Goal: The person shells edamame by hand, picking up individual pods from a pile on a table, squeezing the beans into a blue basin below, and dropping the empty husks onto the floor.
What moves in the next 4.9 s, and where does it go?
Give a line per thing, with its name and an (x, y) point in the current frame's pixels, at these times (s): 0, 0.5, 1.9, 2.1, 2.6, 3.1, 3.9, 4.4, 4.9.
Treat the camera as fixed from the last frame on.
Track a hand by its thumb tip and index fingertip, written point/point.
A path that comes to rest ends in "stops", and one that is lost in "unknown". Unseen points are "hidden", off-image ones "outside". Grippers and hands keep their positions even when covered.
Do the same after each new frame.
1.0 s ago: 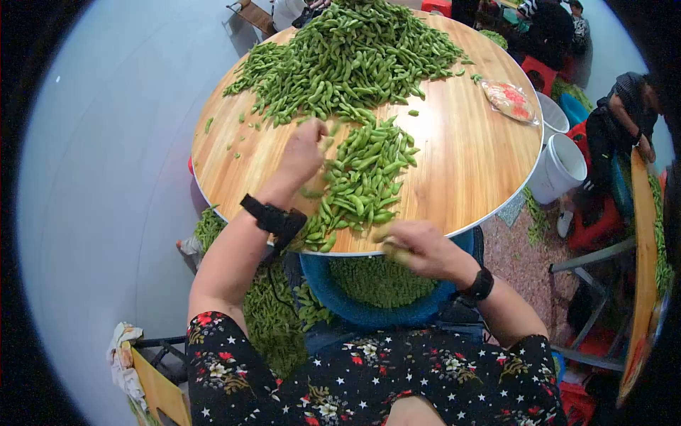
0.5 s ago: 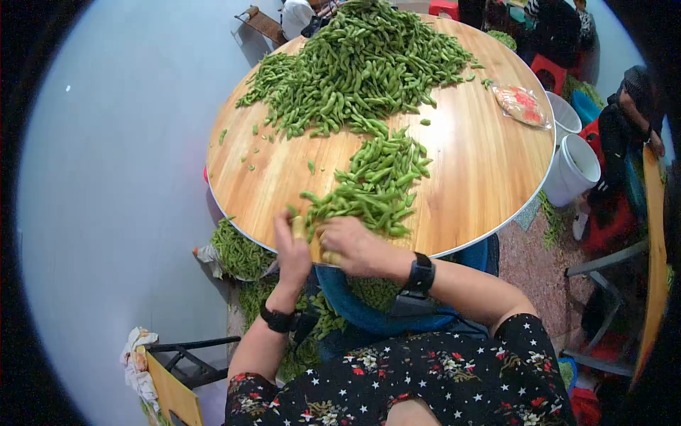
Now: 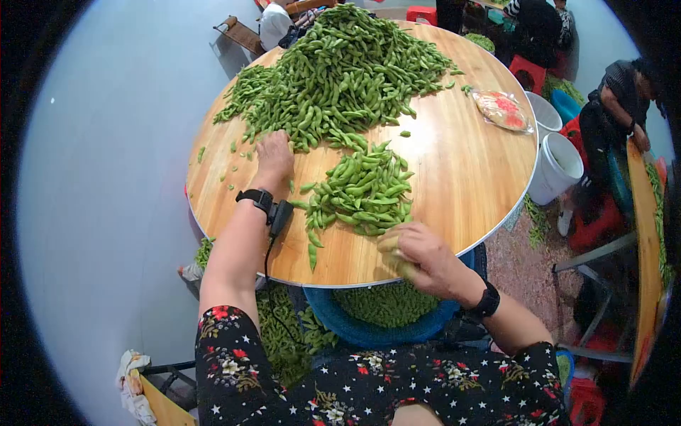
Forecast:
green edamame pod: hidden hidden (397, 298) (386, 283) (391, 313) (384, 300) (388, 295) (389, 309) (394, 312)
left hand: (284, 148)/(287, 139) (323, 193)/(319, 186) (381, 316)/(392, 297) (376, 298)/(383, 271) (383, 319)/(389, 306) (378, 296)/(384, 297) (384, 304)/(383, 292) (384, 314)/(390, 305) (397, 320)/(391, 311)
right hand: (391, 262)/(387, 250) (385, 243)/(377, 232) (395, 313)/(388, 312) (395, 292)/(383, 290) (398, 318)/(390, 325) (397, 302)/(392, 294) (398, 308)/(398, 299) (399, 308)/(396, 303) (401, 305)/(400, 306)

